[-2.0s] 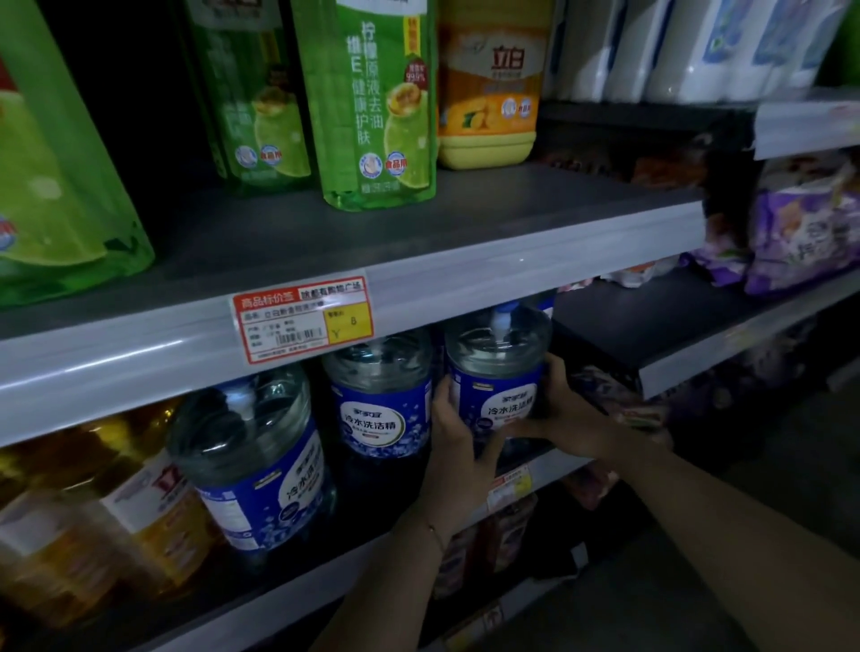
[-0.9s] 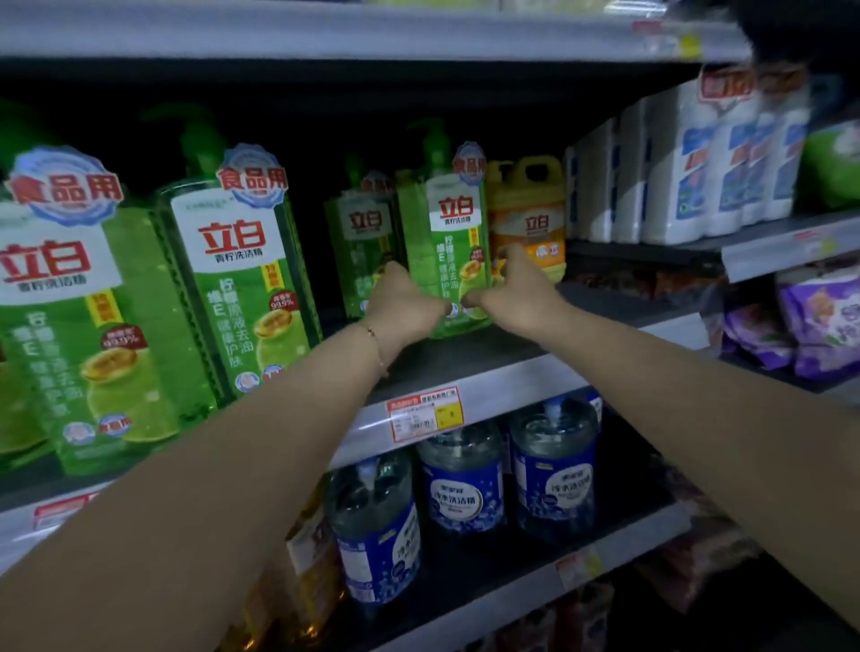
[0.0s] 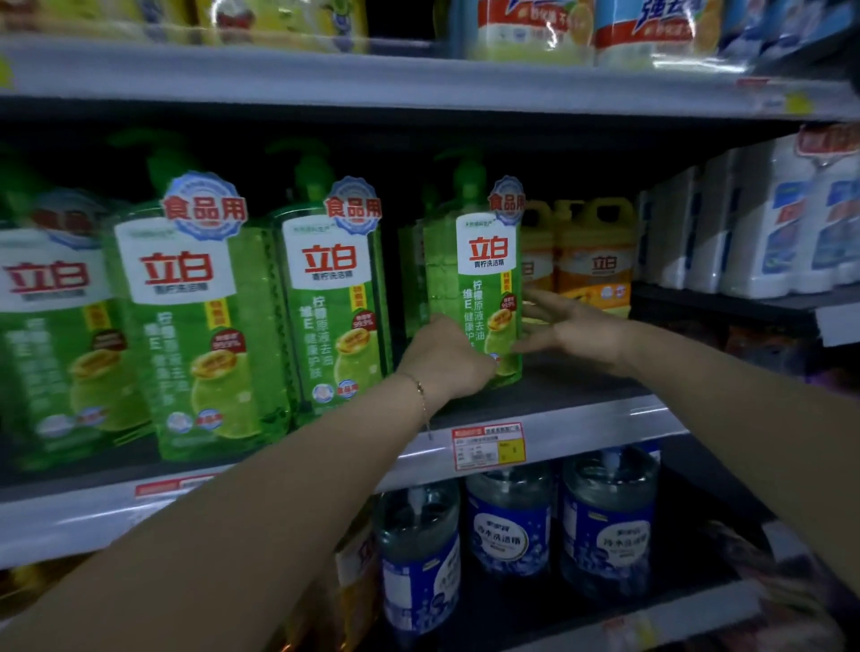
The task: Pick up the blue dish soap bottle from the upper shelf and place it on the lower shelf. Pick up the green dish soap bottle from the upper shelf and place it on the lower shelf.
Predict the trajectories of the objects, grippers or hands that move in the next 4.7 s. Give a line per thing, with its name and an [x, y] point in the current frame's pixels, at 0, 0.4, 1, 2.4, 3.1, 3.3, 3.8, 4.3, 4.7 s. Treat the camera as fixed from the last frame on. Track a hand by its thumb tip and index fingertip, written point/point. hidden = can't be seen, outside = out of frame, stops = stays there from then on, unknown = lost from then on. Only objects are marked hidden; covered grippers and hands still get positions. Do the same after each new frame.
green dish soap pump bottle: [476, 285] [421, 307] stops
green dish soap pump bottle: [202, 320] [202, 320] [202, 320] [194, 312] outside outside outside outside outside
green dish soap pump bottle: [60, 336] [60, 336] [37, 327] [17, 319] stops
left hand: [496, 362]/[469, 338] [294, 382]/[298, 343] [111, 392]/outside [211, 355]/[164, 320] [3, 385]/outside outside outside [44, 344]/outside outside
right hand: [509, 356]/[507, 293] [311, 383]/[295, 330] [141, 409]/[193, 311] [175, 401]/[203, 329] outside/[68, 330] outside/[9, 351] [4, 440]/[42, 357] [0, 437]/[45, 353] [26, 433]/[38, 397]

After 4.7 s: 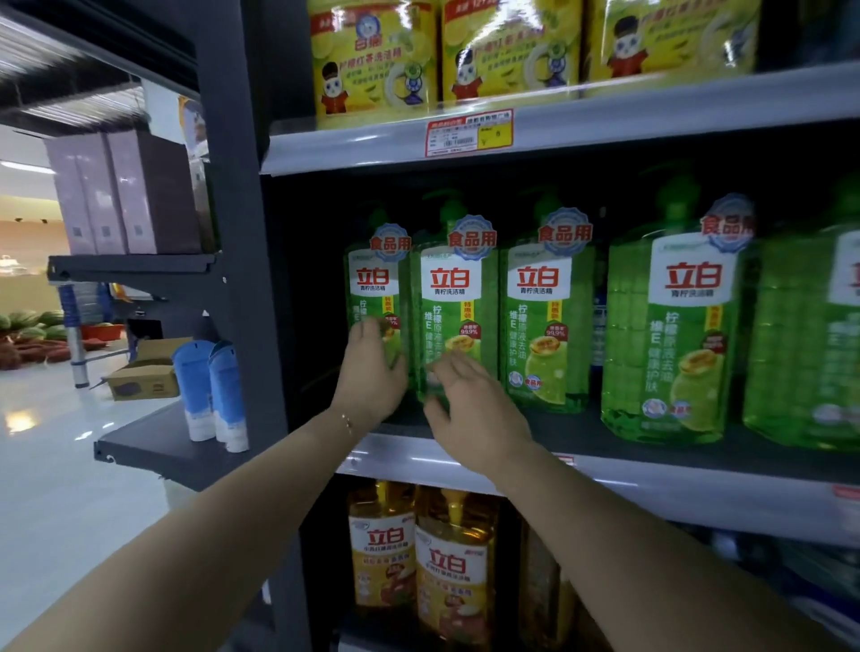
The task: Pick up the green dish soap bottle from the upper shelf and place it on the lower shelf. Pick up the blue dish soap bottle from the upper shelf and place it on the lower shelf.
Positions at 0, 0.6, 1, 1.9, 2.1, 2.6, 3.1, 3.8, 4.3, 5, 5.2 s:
green dish soap pump bottle: [672, 325] [672, 325] [672, 325] [672, 325] [672, 325] [672, 325] [672, 325] [673, 324] [523, 309] [534, 300] [535, 304]
green dish soap pump bottle: [547, 316] [548, 301] [543, 302] [535, 322] [482, 318] [358, 312] [362, 313] stops
left hand: [401, 354]/[392, 331] [528, 367]/[521, 359] [514, 364]/[516, 345] [572, 358]/[488, 315] [539, 360]/[445, 317] [419, 340]/[317, 321] [401, 350]/[312, 315] [712, 409]/[620, 316] [554, 382]/[476, 305] [562, 380]/[491, 302] [566, 380]/[494, 299]
right hand: [433, 391]/[431, 366] [540, 372]/[583, 315] [518, 355]/[583, 322] [536, 383]/[573, 339] [501, 389]/[505, 336] [409, 382]/[420, 325] [428, 400]/[423, 375] [684, 397]/[718, 341] [606, 385]/[603, 364] [562, 319]/[586, 307] [568, 321]/[594, 305]

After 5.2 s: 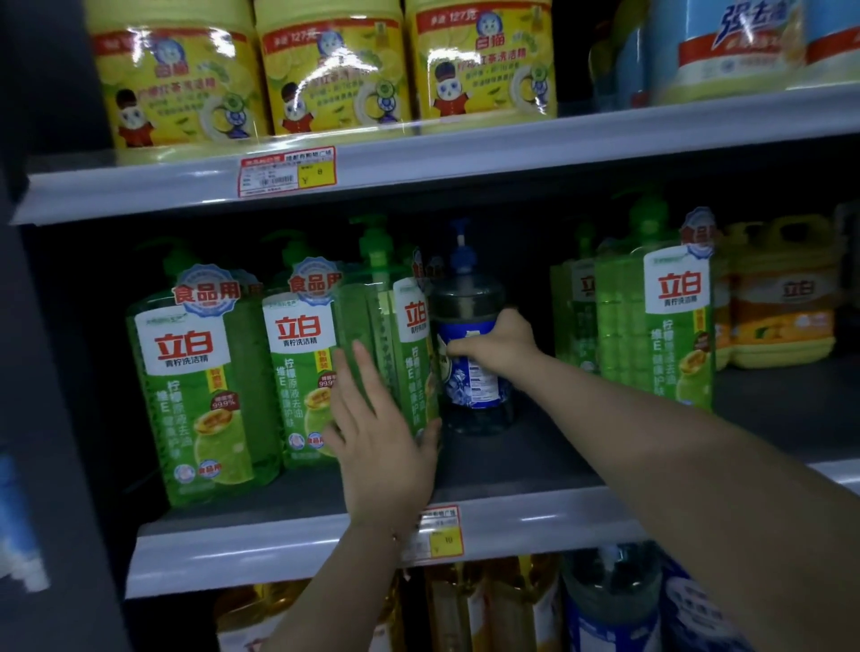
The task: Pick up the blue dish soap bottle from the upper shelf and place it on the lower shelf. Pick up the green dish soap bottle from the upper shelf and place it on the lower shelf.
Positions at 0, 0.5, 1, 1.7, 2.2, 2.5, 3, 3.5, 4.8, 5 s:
clear pump bottle with blue label: [470, 350] [515, 372] [513, 377] [510, 371] [522, 379] [508, 377] [487, 370] [496, 361] outside outside
left hand: [444, 418]/[353, 345] [473, 403]/[382, 366] [524, 412]/[463, 328] [539, 400]/[477, 343] [575, 389]/[475, 355] [559, 399]/[454, 361] [558, 374]/[441, 358] [547, 329]/[447, 329] outside outside
right hand: [441, 354]/[466, 333] [486, 379]/[515, 311] [497, 386]/[507, 314] [485, 373]/[504, 318] [530, 367]/[519, 322] [515, 379]/[484, 336] [496, 363]/[471, 333] [488, 309]/[491, 330] outside outside

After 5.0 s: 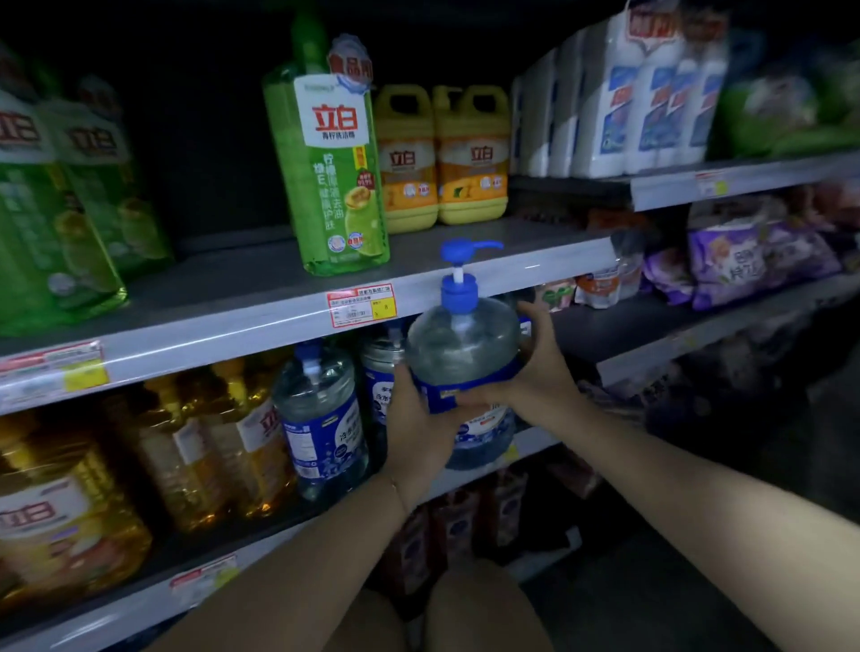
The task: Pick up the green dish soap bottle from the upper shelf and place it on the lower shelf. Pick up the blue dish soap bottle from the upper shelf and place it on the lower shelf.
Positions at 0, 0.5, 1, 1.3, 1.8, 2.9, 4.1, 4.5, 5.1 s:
clear pump bottle with blue label: [465, 374] [435, 390] [436, 389] [446, 385] [459, 377] [422, 382] [420, 388] [424, 379] [455, 365]
clear pump bottle with blue label: [378, 376] [378, 376] [378, 376] [378, 376] [378, 376] [378, 376] [504, 337] [478, 343] [478, 343]
left hand: [483, 400]/[440, 350] [443, 416]/[408, 379] [440, 414]/[407, 368] [445, 411]/[419, 361] [452, 407]/[435, 347] [434, 402]/[393, 375] [520, 406]/[519, 388] [442, 434]/[427, 421] [446, 416]/[438, 393]
right hand: [455, 397]/[506, 307] [429, 422]/[469, 343] [429, 420]/[466, 352] [435, 418]/[471, 360] [439, 404]/[482, 369] [437, 381]/[463, 360] [514, 380]/[531, 357] [440, 408]/[443, 393] [448, 407]/[451, 377]

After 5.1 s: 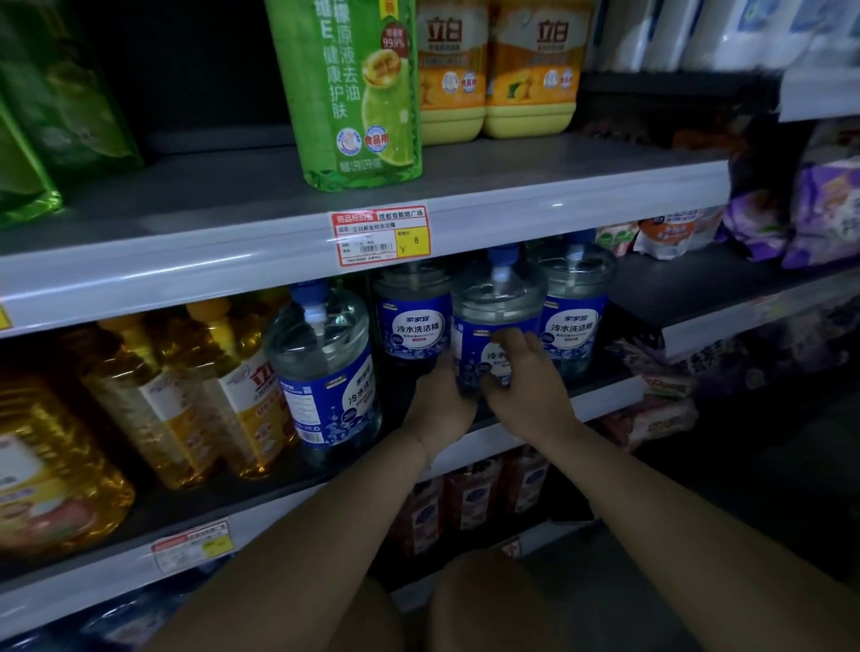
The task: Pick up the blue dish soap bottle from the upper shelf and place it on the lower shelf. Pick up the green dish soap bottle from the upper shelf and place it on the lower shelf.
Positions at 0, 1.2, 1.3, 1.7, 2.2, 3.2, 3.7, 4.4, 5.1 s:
clear pump bottle with blue label: [497, 323] [455, 326] [455, 326] [455, 326] [455, 326] hidden hidden hidden hidden
clear pump bottle with blue label: [324, 374] [401, 357] stops
green dish soap pump bottle: [349, 74] [349, 74] [349, 74] [349, 74] [345, 27] outside outside outside outside
left hand: [478, 382]/[469, 352] [395, 438]/[397, 366] [396, 445]/[402, 380] [261, 173]/[267, 104] [355, 97]/[281, 38] unknown
right hand: [482, 372]/[487, 336] [426, 330]/[424, 346] [402, 316]/[421, 347] [370, 118]/[357, 115] [316, 84]/[382, 19] outside outside outside outside

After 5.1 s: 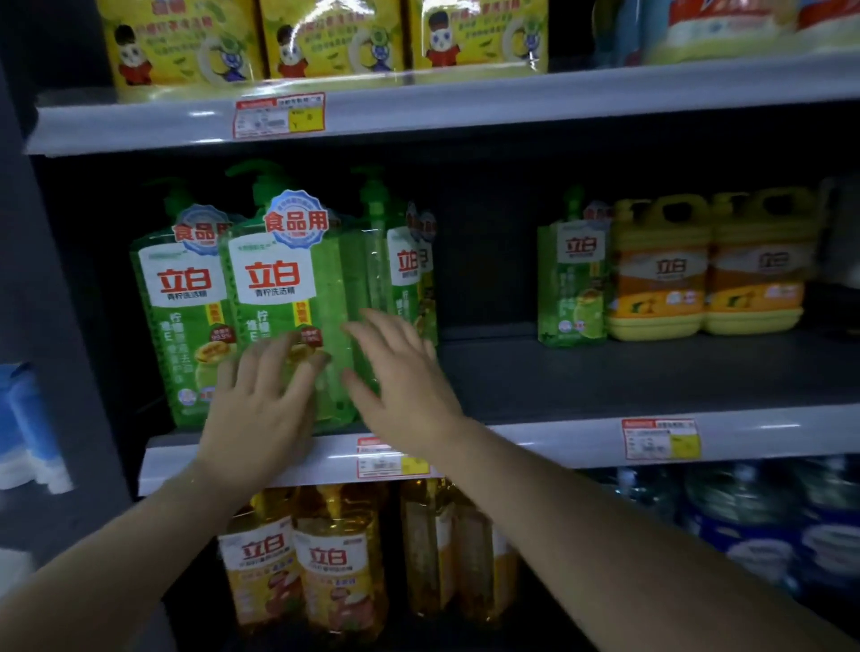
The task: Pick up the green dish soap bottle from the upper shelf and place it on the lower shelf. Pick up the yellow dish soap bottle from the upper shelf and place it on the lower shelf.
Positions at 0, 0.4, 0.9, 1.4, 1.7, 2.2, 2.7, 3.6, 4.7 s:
green dish soap pump bottle: [574, 278] [574, 278] [573, 276] [537, 279] [528, 284] [530, 285] [531, 286] [484, 280] [438, 266]
green dish soap pump bottle: [425, 288] [425, 288] [425, 288] [425, 288] [426, 281] [421, 275] [425, 273] [443, 258] hidden
left hand: [308, 387]/[311, 347] [551, 316]/[542, 292] [570, 328]/[554, 315] [542, 297]/[526, 304] [462, 283]/[422, 304] [445, 304]/[405, 301] [468, 299]/[445, 304] [502, 312]/[500, 299] [427, 359]/[369, 277]
right hand: [346, 369]/[342, 319] [577, 298]/[587, 283] [567, 302]/[570, 303] [546, 313]/[553, 301] [538, 314]/[548, 301] [530, 322]/[545, 302] [526, 325]/[545, 302] [494, 338]/[509, 311] [383, 299]/[392, 307]

